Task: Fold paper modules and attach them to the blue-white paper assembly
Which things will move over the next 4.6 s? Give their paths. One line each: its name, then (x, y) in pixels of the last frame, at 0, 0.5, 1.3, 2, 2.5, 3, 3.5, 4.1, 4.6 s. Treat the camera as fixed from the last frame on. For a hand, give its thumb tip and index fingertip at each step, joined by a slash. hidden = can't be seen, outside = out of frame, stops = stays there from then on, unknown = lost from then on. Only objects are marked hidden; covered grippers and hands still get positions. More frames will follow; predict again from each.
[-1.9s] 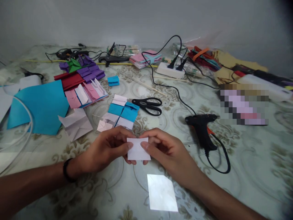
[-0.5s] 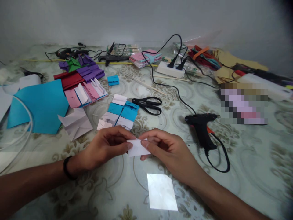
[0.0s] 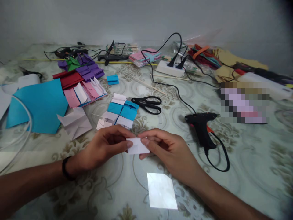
small white folded paper module: (138, 145) (136, 149) (139, 146) (137, 148) (135, 151) (136, 150) (137, 146) (130, 155) (128, 159)
left hand: (133, 143)/(134, 139) (134, 144)/(132, 144) (133, 147)/(137, 137) (132, 147)/(136, 143) (134, 147)/(134, 150) (134, 148)/(133, 153) (134, 147)/(135, 136) (125, 153)/(129, 156) (121, 156)/(125, 164)
right hand: (139, 140)/(135, 139) (137, 146)/(135, 143) (138, 143)/(136, 140) (138, 144)/(135, 138) (138, 145)/(133, 142) (138, 145)/(139, 153) (140, 141)/(137, 140) (134, 154)/(133, 156) (132, 156)/(133, 163)

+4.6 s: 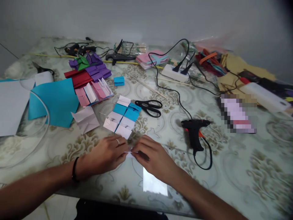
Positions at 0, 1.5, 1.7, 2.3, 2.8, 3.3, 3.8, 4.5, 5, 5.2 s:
left hand: (124, 150)/(127, 156) (128, 152)/(127, 158) (129, 153)/(130, 158) (125, 150)/(126, 155) (126, 151)/(128, 157) (121, 149)/(123, 154) (124, 154)/(128, 152) (128, 155)/(130, 156) stops
right hand: (133, 151)/(133, 156) (134, 151)/(133, 156) (135, 152)/(135, 157) (143, 149)/(141, 152) (134, 152)/(134, 158) (137, 151)/(137, 157) (138, 152)/(135, 156) (134, 152)/(134, 159) stops

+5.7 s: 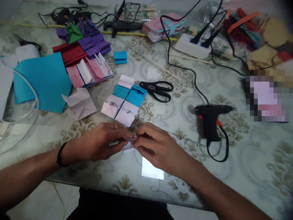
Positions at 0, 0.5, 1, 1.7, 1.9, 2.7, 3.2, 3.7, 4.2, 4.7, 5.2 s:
small white folded paper module: (130, 144) (129, 145) (130, 144) (129, 141) (130, 142) (127, 143) (126, 146) stops
blue-white paper assembly: (125, 100) (125, 100) (125, 100) (125, 100) (125, 100) (125, 100) (125, 100) (125, 100) (125, 102) (124, 103) (117, 111)
black hot glue gun with orange trigger: (211, 118) (211, 118) (211, 118) (211, 118) (211, 118) (211, 118) (211, 118) (211, 118) (209, 116) (207, 113) (275, 112)
left hand: (127, 142)/(132, 142) (125, 141)/(130, 143) (125, 141)/(131, 141) (125, 145)/(124, 148) (123, 146)/(122, 149) (114, 168)/(123, 152) (110, 167)/(124, 156) (105, 167)/(117, 156) (131, 105)/(136, 87) (134, 114)/(136, 94) (120, 121)/(131, 103)
right hand: (136, 143)/(135, 150) (132, 148)/(134, 151) (132, 146)/(133, 143) (138, 151)/(130, 143) (136, 151)/(129, 142) (147, 149)/(132, 136) (131, 152)/(123, 137) (132, 182)/(125, 162) (201, 106)/(201, 109) (201, 120)/(209, 118) (247, 113)/(234, 114)

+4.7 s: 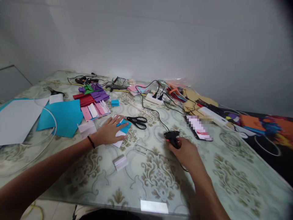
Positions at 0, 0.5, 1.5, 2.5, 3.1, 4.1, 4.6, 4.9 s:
blue-white paper assembly: (119, 130) (114, 136) (110, 145) stops
black hot glue gun with orange trigger: (173, 138) (195, 135) (159, 140) (141, 142) (139, 143) (140, 142) (142, 141) (144, 141)
left hand: (126, 138)/(127, 124) (117, 143)/(124, 130) (113, 154)/(119, 143) (111, 158)/(121, 146) (111, 156)/(119, 145) stops
right hand: (169, 142)/(174, 141) (182, 135)/(181, 136) (150, 143)/(152, 145) (131, 144)/(133, 147) (127, 144)/(132, 148) (129, 144)/(133, 146) stops

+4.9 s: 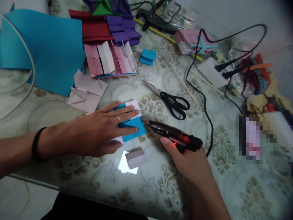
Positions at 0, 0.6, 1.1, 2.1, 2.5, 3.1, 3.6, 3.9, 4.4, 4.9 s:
black hot glue gun with orange trigger: (176, 136) (180, 141) (186, 145) (178, 150) (173, 148) (173, 142) (168, 140) (167, 138) (171, 143) (177, 144)
right hand: (159, 136)/(159, 138) (162, 140)/(165, 145) (166, 145)/(171, 151) (162, 150)/(170, 156) (158, 148)/(167, 154) (159, 142)/(168, 151) (155, 139)/(158, 145) (153, 138)/(156, 143) (156, 140)/(159, 146) (160, 143)/(166, 151)

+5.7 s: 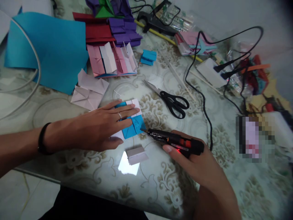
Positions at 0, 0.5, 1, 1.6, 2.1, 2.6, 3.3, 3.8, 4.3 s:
small white folded paper module: (137, 155) (137, 155) (137, 155) (137, 155) (138, 158) (155, 137) (143, 130) (141, 128) (140, 128)
blue-white paper assembly: (121, 123) (121, 123) (121, 123) (121, 123) (121, 123) (118, 140) (118, 139) stops
black hot glue gun with orange trigger: (177, 142) (198, 140) (227, 129) (215, 138) stops
left hand: (121, 138)/(135, 126) (121, 139)/(134, 125) (119, 137)/(131, 126) (119, 137)/(132, 126) (121, 139)/(137, 124) (123, 144)/(127, 137) (123, 135)/(135, 129) (124, 133)/(133, 130) (125, 133)/(132, 130)
right hand: (163, 143)/(166, 148) (183, 143)/(177, 147) (230, 118)/(212, 131) (232, 131)/(233, 139) (139, 159)/(137, 159) (157, 136)/(159, 142) (147, 130)/(144, 131) (143, 129)/(141, 130) (142, 129)/(140, 131)

